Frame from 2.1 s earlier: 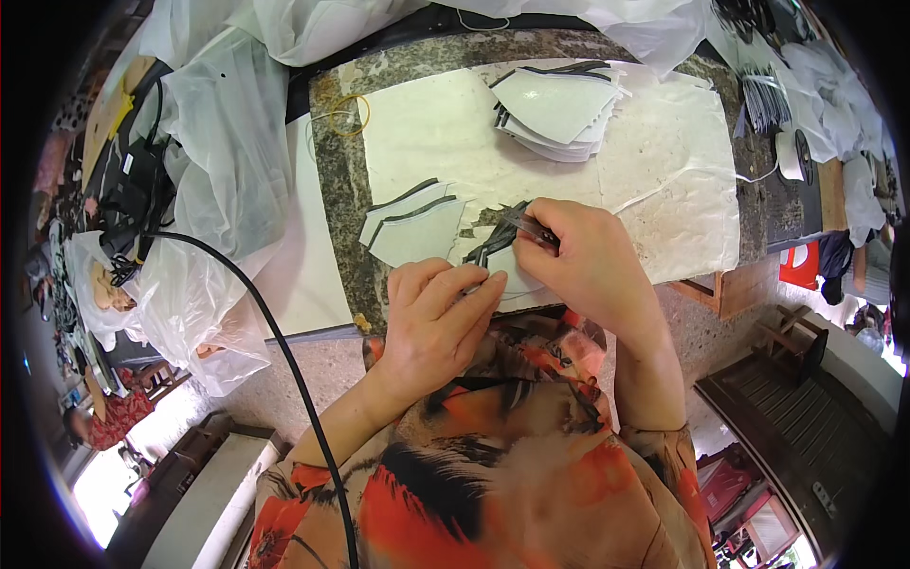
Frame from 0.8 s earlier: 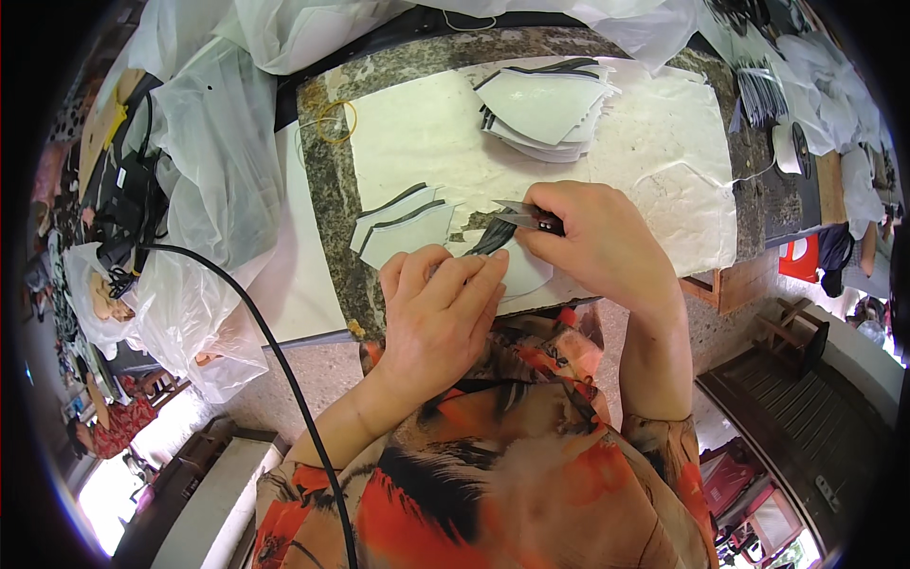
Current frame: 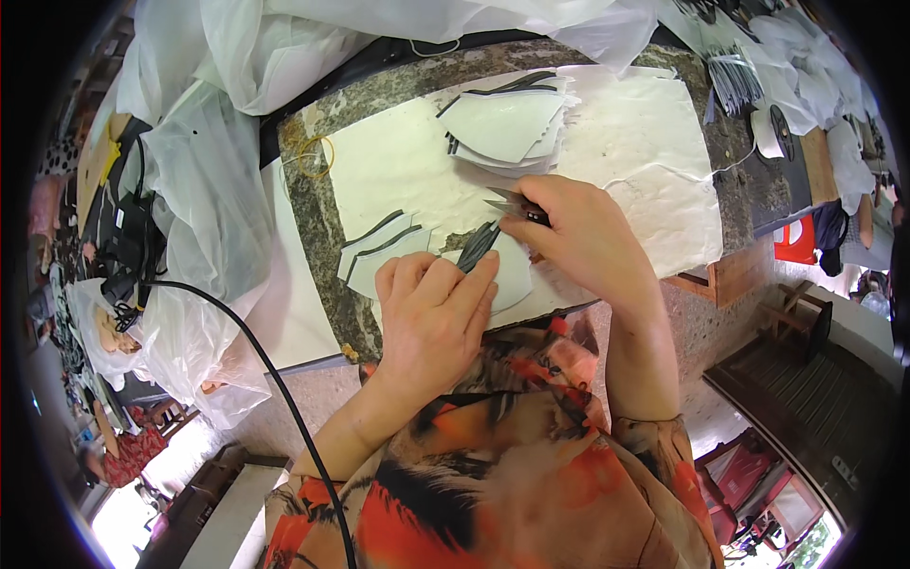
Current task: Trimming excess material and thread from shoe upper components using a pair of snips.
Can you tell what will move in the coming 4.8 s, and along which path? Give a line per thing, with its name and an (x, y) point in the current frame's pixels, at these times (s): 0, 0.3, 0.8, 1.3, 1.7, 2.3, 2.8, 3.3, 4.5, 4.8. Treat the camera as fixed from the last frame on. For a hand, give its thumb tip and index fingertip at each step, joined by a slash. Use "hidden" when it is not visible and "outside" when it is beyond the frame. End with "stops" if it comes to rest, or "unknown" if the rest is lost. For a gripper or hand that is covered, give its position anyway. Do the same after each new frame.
black thread snips: (520, 206) (532, 196) (529, 209) (541, 218) (545, 222) (544, 224) (551, 249) (544, 258) (505, 280) (504, 276)
thin white tape strip: (668, 169) (672, 166) (678, 176) (682, 180) (684, 181) (680, 178) (682, 183) (681, 187) (661, 184) (671, 190)
gray shoe panel with black trim: (505, 275) (505, 275) (505, 275) (505, 275) (500, 274) (494, 285) (489, 299) (467, 317) (440, 337) (448, 338)
left hand: (490, 290)/(497, 258) (489, 286)/(498, 252) (488, 289)/(495, 251) (482, 283)/(475, 237) (479, 283)/(475, 234) (483, 267)/(473, 252) (490, 271)/(481, 267) (465, 289)/(455, 287) (460, 297)/(465, 288) (462, 296)/(471, 277)
right hand: (509, 224)/(527, 214) (520, 211)/(539, 208) (521, 215)/(537, 213) (523, 235)/(518, 208) (521, 234)/(517, 214) (513, 245)/(506, 235) (509, 296)/(497, 245) (516, 274)/(519, 254) (518, 287)/(498, 260) (506, 283)/(508, 273)

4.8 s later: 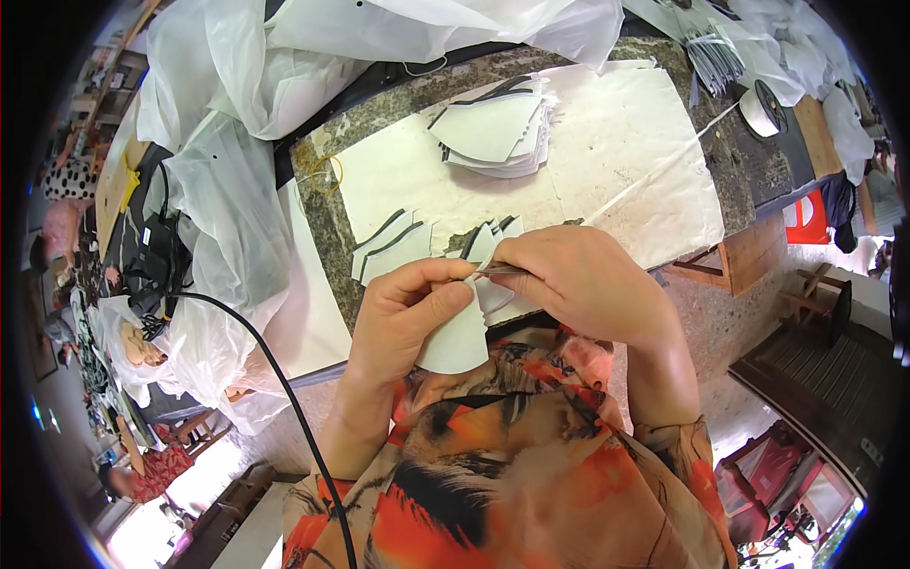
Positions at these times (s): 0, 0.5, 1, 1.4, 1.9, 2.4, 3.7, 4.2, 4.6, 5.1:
black thread snips: (503, 270) (508, 287) (519, 282) (490, 345) (519, 288) (478, 264) (474, 244) (481, 221) (483, 212) (487, 205)
thin white tape strip: (654, 172) (651, 180) (629, 177) (626, 205) (632, 189) (631, 176) (630, 162) (643, 167) stops
gray shoe panel with black trim: (455, 333) (459, 333) (378, 262) (369, 261) stops
left hand: (465, 291)/(474, 274) (467, 292)/(473, 276) (379, 238)/(370, 195) (468, 292)/(469, 289) (467, 328)/(466, 311) (465, 335)/(471, 310) (471, 313)/(467, 278) (471, 307)/(471, 274) stops
right hand: (504, 275)/(507, 268) (488, 256)/(503, 297) (494, 291)/(501, 284) (494, 346)/(483, 330) (480, 316)/(488, 303) (470, 273)/(486, 267) (478, 252)/(487, 243) (481, 234)/(492, 220) (476, 226)/(489, 210) (480, 222)/(493, 207)

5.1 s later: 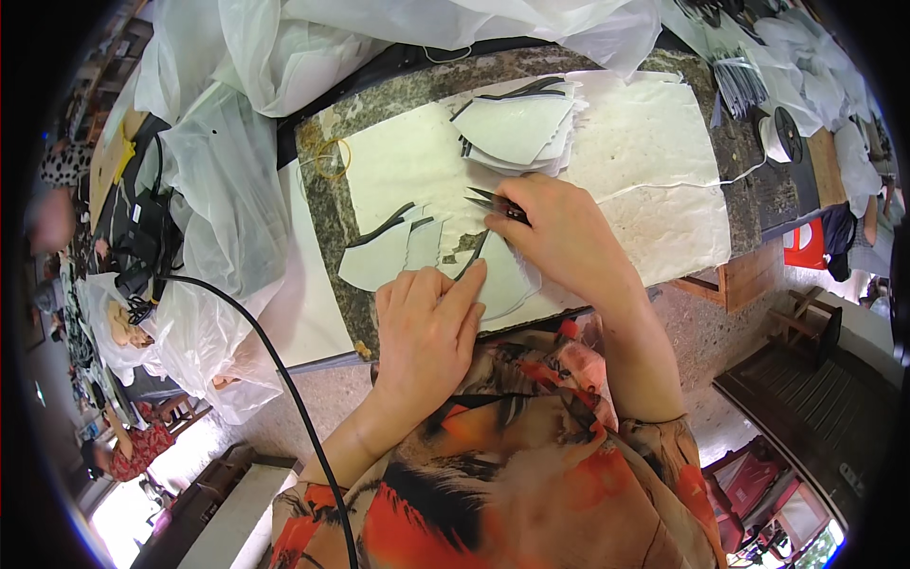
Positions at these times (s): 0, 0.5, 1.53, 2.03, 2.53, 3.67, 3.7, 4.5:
black thread snips: (500, 205) (507, 205) (538, 217) (554, 251) (554, 263) (589, 249) (584, 245) (550, 272)
thin white tape strip: (668, 186) (672, 189) (680, 191) (672, 195) (678, 194) (705, 190) (704, 188) (689, 183)
gray shoe panel with black trim: (500, 282) (500, 282) (494, 281) (498, 283) (507, 296) (530, 290) (512, 293) (449, 320)
left hand: (473, 309)/(479, 267) (474, 309)/(480, 263) (472, 307)/(462, 261) (479, 301)/(473, 250) (468, 277)/(475, 264) (528, 260)/(505, 268) (519, 265)/(499, 273) (466, 299)/(476, 286)
right hand: (492, 222)/(506, 207) (501, 217)/(515, 212) (511, 245)/(509, 236) (518, 252)/(517, 235) (518, 250)/(521, 237) (552, 239)/(548, 220) (550, 237)/(544, 215) (551, 288)/(529, 266)

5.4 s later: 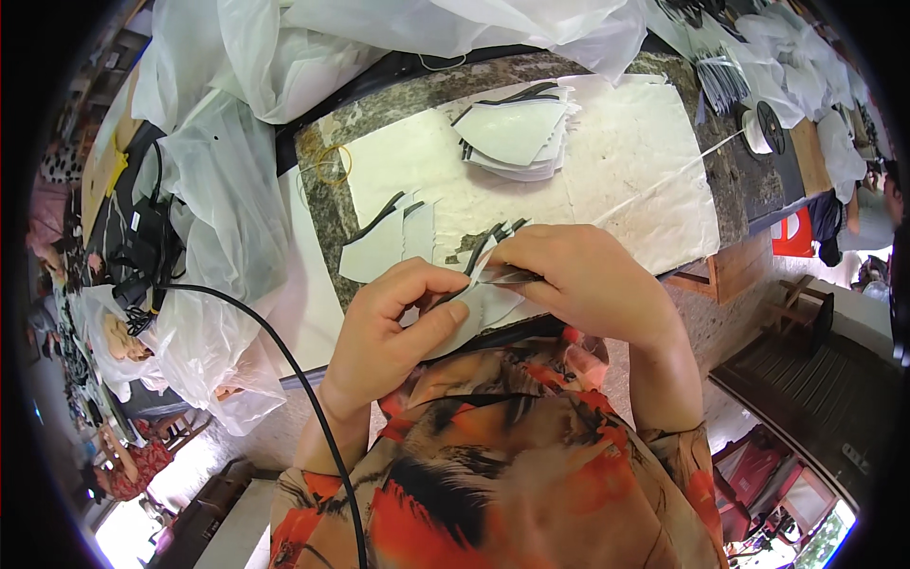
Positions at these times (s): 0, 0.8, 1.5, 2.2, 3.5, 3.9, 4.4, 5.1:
black thread snips: (510, 275) (493, 267) (539, 244) (545, 248) (526, 324) (546, 317) (575, 278) (507, 275)
thin white tape strip: (663, 181) (666, 190) (662, 187) (660, 188) (636, 220) (632, 224) (623, 218) (623, 209)
gray shoe panel with black trim: (454, 316) (461, 323) (466, 320) (476, 320) (387, 251) stops
left hand: (459, 313)/(461, 288) (468, 298)/(474, 279) (476, 296)/(477, 275) (480, 296)/(486, 277) (473, 334)/(473, 327) (465, 330)/(477, 302) (469, 321)/(477, 299) (467, 335)/(480, 311)
right hand: (512, 277)/(505, 261) (496, 274)/(503, 285) (499, 270)/(508, 267) (507, 265)/(511, 273) (500, 343)/(492, 312) (514, 333)/(521, 326) (539, 292)/(545, 286) (493, 286)/(502, 278)

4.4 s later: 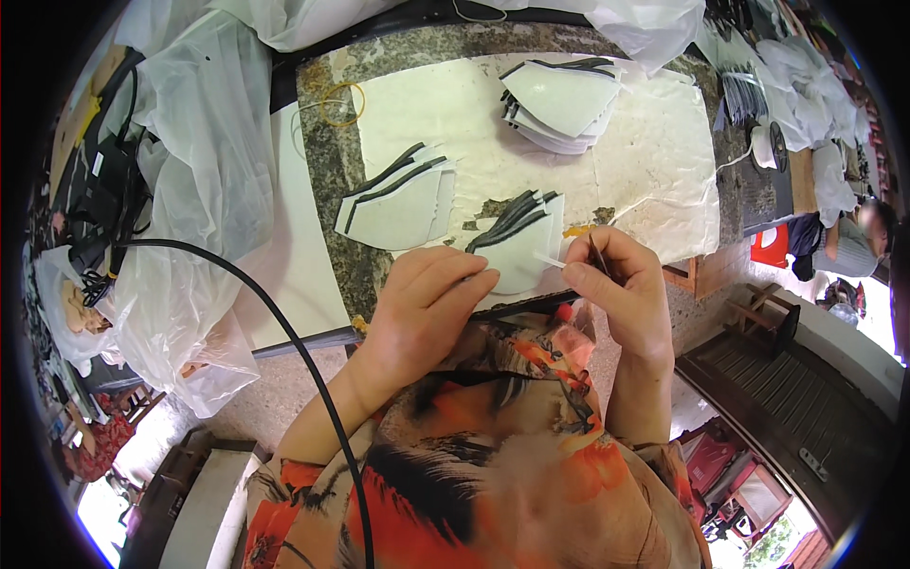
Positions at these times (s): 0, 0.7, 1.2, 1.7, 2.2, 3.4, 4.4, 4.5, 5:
black thread snips: (600, 260) (524, 248) (519, 240) (530, 237) (529, 232) (538, 214) (557, 202) (537, 212) (571, 226)
thin white tape strip: (657, 208) (653, 198) (654, 198) (661, 192) (665, 200) (674, 181) (680, 192) (681, 191) (687, 202)
left hand: (475, 295)/(490, 271) (471, 309)/(490, 285) (468, 306)/(487, 284) (470, 307)/(487, 280) (480, 289)/(496, 255) (485, 284)/(509, 240) (491, 278)/(528, 218) (491, 277)/(520, 217) (479, 283)/(480, 234)
right hand: (563, 270)/(567, 264) (508, 259)/(517, 251) (510, 250)/(519, 243) (514, 250)/(525, 243) (522, 238)/(532, 230) (543, 221)/(546, 205) (551, 209)/(556, 196) (541, 217)/(550, 201) (547, 232)/(552, 205)

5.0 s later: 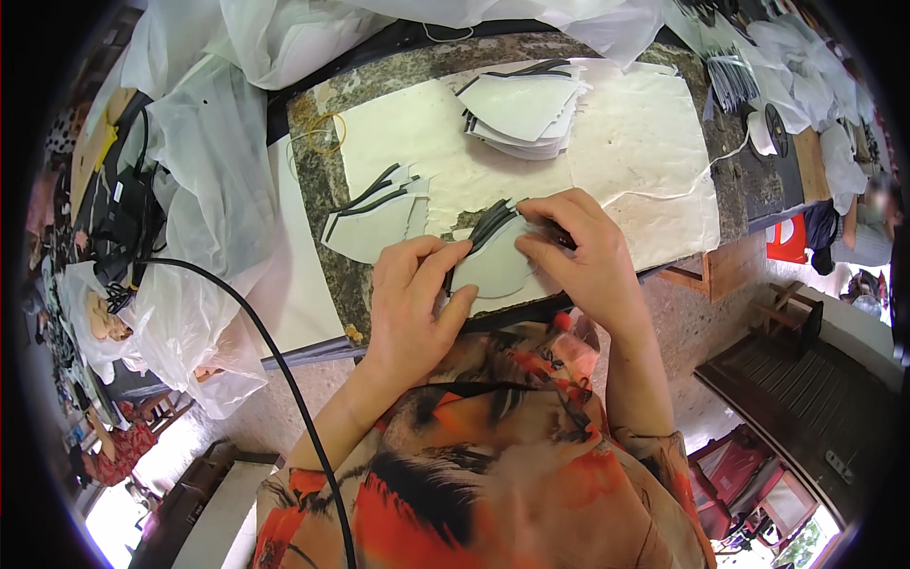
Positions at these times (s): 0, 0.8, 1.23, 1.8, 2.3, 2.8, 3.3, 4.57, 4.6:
black thread snips: (552, 232) (590, 245) (559, 255) (525, 238) (522, 241) (510, 240) (559, 228) (548, 300) (550, 300)
thin white tape strip: (671, 196) (684, 194) (682, 170) (672, 158) (675, 167) (675, 174) (670, 170) (657, 201) (656, 201)
gray shoe panel with black trim: (496, 263) (496, 266) (470, 285) (488, 283) (493, 300) (492, 295) (499, 292) (368, 220) (368, 220)
left hand: (465, 293)/(462, 246) (492, 289)/(493, 228) (481, 249)/(487, 244) (478, 264)/(487, 252) (488, 269)/(499, 246) (483, 266)/(495, 242) (485, 287)/(482, 238) (484, 316)/(478, 291) (482, 315)/(478, 289)
right hand: (528, 240)/(532, 213) (540, 248)/(553, 239) (545, 263)/(534, 240) (534, 249)/(525, 226) (529, 250)/(526, 240) (533, 231)/(520, 254) (509, 248)/(516, 253) (511, 315)/(515, 297) (511, 318)/(515, 301)

